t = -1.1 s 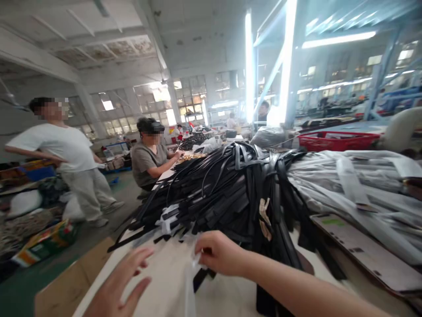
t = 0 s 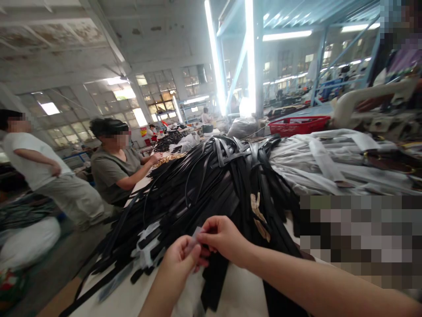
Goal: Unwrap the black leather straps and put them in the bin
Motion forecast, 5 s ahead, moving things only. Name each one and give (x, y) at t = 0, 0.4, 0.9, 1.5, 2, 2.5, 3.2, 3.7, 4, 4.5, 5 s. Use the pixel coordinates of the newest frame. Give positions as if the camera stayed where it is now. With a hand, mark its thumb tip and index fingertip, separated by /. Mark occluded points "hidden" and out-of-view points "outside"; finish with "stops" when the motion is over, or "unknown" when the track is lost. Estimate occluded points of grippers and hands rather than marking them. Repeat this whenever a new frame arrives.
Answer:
translucent plastic sleeve: (192, 269) (186, 275) (182, 278) (182, 285) (188, 281) (192, 286) (192, 288) (192, 293) (191, 291) (195, 288) (199, 301)
black leather strap: hidden hidden (216, 148) (199, 171) (218, 171) (214, 171) (214, 176) (212, 179) (214, 183) (222, 185) (227, 190)
left hand: (203, 241)/(201, 244) (194, 237)/(194, 243) (193, 241)/(192, 246) (192, 242)/(192, 239) (201, 249)/(200, 245) (204, 250)/(204, 247) (203, 249)/(203, 246) (208, 254)/(207, 255) (208, 247)/(203, 254) (207, 254)/(202, 264) (206, 264)/(205, 270)
right hand: (191, 236)/(201, 237) (190, 242)/(195, 242) (214, 159)/(217, 158) (195, 206)/(205, 212) (205, 220)/(212, 222) (204, 227)/(210, 227) (203, 227)/(210, 228) (202, 222)/(204, 228) (199, 233)/(198, 239) (204, 219)/(199, 227) (206, 220)/(201, 227)

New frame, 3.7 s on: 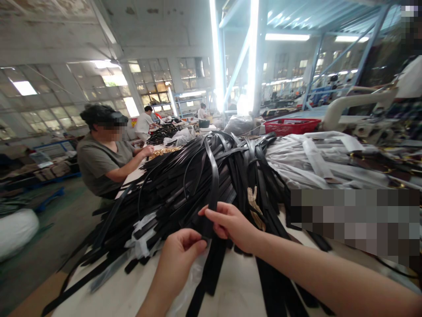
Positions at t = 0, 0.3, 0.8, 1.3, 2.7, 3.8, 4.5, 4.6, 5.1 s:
translucent plastic sleeve: (192, 280) (192, 278) (194, 275) (200, 287) (111, 268) (83, 292) (97, 293) (104, 290) outside
black leather strap: (214, 170) (216, 175) (224, 177) (230, 181) (222, 211) (201, 235) (209, 249) (207, 246) (157, 281)
left hand: (208, 243)/(207, 244) (209, 236)/(203, 243) (207, 243)/(201, 253) (207, 252)/(206, 258) (177, 225)/(181, 233) (184, 226)/(179, 238) (205, 235)/(202, 246) (202, 237)/(199, 249) (201, 243)/(202, 259)
right hand: (204, 212)/(204, 218) (201, 223)/(198, 229) (206, 209)/(199, 217) (208, 209)/(202, 217) (200, 231)/(209, 261) (216, 234)/(224, 239) (224, 248)/(230, 253) (226, 242)/(232, 248) (220, 243)/(223, 242)

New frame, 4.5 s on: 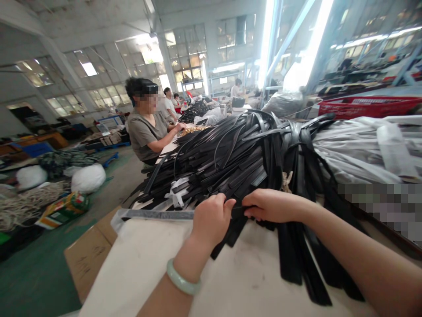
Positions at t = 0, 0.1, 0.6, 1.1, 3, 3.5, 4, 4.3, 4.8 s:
translucent plastic sleeve: (152, 215) (155, 214) (150, 227) (152, 218) hidden hidden hidden hidden hidden
black leather strap: (232, 211) (231, 209) (189, 221) (185, 214) hidden hidden hidden hidden hidden
translucent plastic sleeve: hidden hidden hidden hidden (207, 209) (207, 211) (232, 280) (232, 232) (234, 216)
left hand: (231, 199)/(226, 208) (228, 200)/(223, 209) (225, 205)/(225, 217) (223, 204)/(223, 214) unknown
right hand: (247, 214)/(251, 219) (249, 210)/(254, 216) (243, 209)/(246, 210) (246, 205)/(249, 211) (235, 209)/(232, 205) (236, 220)/(234, 214) (238, 293)/(204, 242) (224, 226)/(226, 236) (229, 198)/(226, 200)

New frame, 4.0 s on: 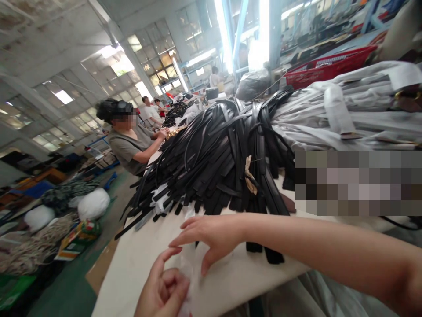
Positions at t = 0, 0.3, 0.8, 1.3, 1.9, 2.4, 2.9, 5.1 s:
translucent plastic sleeve: (188, 269) (190, 228) (196, 213) (189, 224) (186, 222) (187, 221) (187, 221) hidden
black leather strap: hidden hidden hidden hidden (223, 165) (220, 191) (218, 190) (194, 243)
left hand: (191, 268)/(181, 247) (190, 226)/(189, 208) (196, 204)/(196, 216) (192, 209)/(192, 208) (192, 208)/(190, 202) stops
right hand: (201, 276)/(170, 242) (193, 222)/(197, 231) (189, 198)/(194, 199) (207, 184)/(204, 183) (208, 174)/(208, 176) (198, 199)/(205, 200) (199, 199)/(207, 199) (201, 266)/(191, 254)

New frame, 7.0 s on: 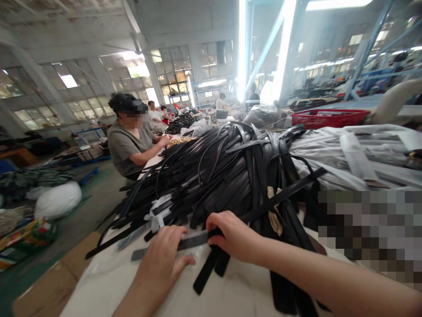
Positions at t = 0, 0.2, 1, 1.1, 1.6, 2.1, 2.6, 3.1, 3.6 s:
translucent plastic sleeve: (135, 259) (121, 271) (127, 277) (126, 274) (122, 277) (117, 282) hidden hidden hidden
black leather strap: (241, 221) (229, 219) (218, 243) (216, 245) (206, 248) (147, 272) hidden hidden hidden
left hand: (193, 252)/(189, 235) (181, 246)/(175, 242) (211, 266)/(192, 249) (210, 265)/(191, 249) (207, 263)/(189, 249) (217, 271)/(195, 255) unknown
right hand: (210, 243)/(208, 235) (218, 232)/(214, 222) (215, 238)/(218, 247) (214, 243)/(216, 250) (218, 245)/(222, 253) (205, 256)/(214, 265) (210, 248)/(216, 255) (215, 234)/(219, 243) (216, 260)/(206, 250)

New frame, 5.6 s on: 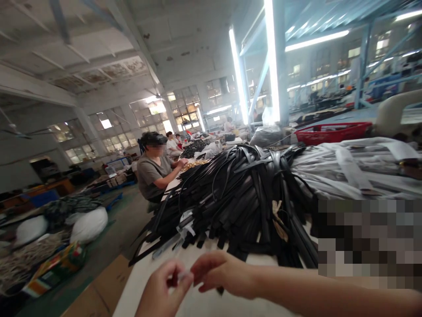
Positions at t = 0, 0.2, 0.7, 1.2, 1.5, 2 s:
translucent plastic sleeve: hidden (213, 229) (219, 240) (223, 237) stops
right hand: (200, 285)/(191, 282) (223, 249)/(217, 241) (220, 239)/(226, 241) (226, 247)/(227, 239) (227, 246)/(225, 240) (243, 215)/(242, 215)

